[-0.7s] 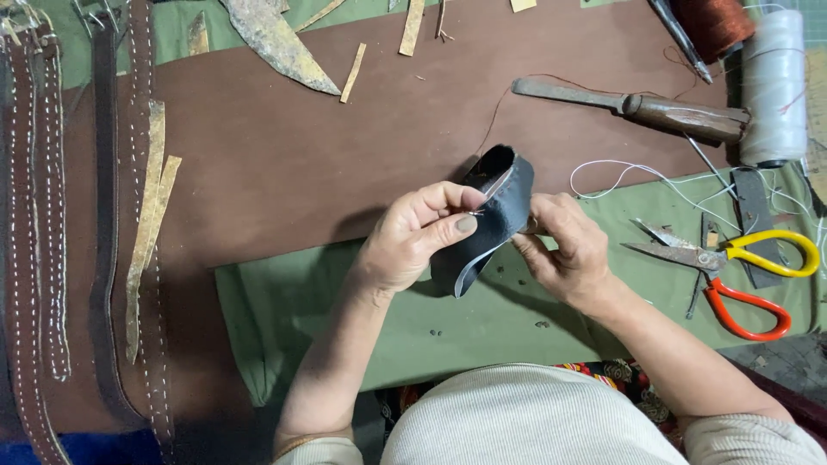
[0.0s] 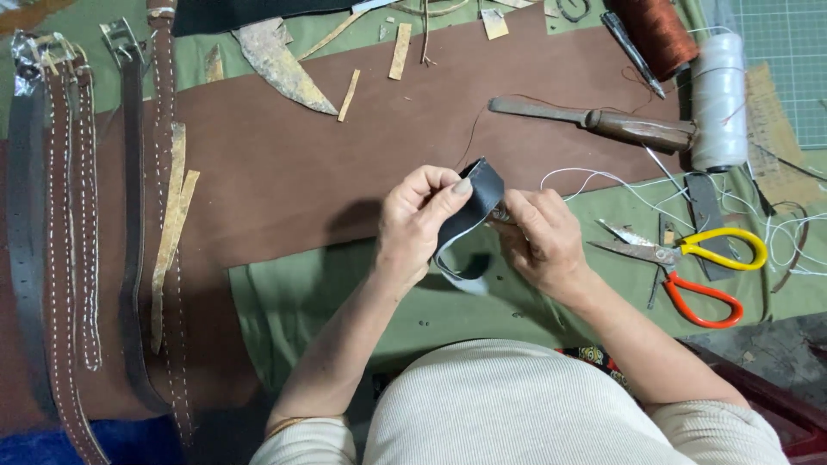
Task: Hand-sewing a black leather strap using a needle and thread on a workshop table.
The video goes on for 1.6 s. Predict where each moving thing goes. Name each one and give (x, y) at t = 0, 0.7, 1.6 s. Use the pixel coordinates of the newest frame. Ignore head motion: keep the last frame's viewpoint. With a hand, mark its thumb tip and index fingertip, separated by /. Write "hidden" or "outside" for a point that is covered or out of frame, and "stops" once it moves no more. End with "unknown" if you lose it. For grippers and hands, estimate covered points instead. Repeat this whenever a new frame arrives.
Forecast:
black leather strap: (468, 209) (460, 192) (515, 184)
wooden-handled stitching awl: (505, 217) (497, 215) (565, 199)
left hand: (471, 181)/(466, 188) (460, 166)/(461, 174) (524, 150)/(528, 157)
right hand: (493, 216)/(498, 195) (504, 209)/(483, 213) (550, 214)/(558, 186)

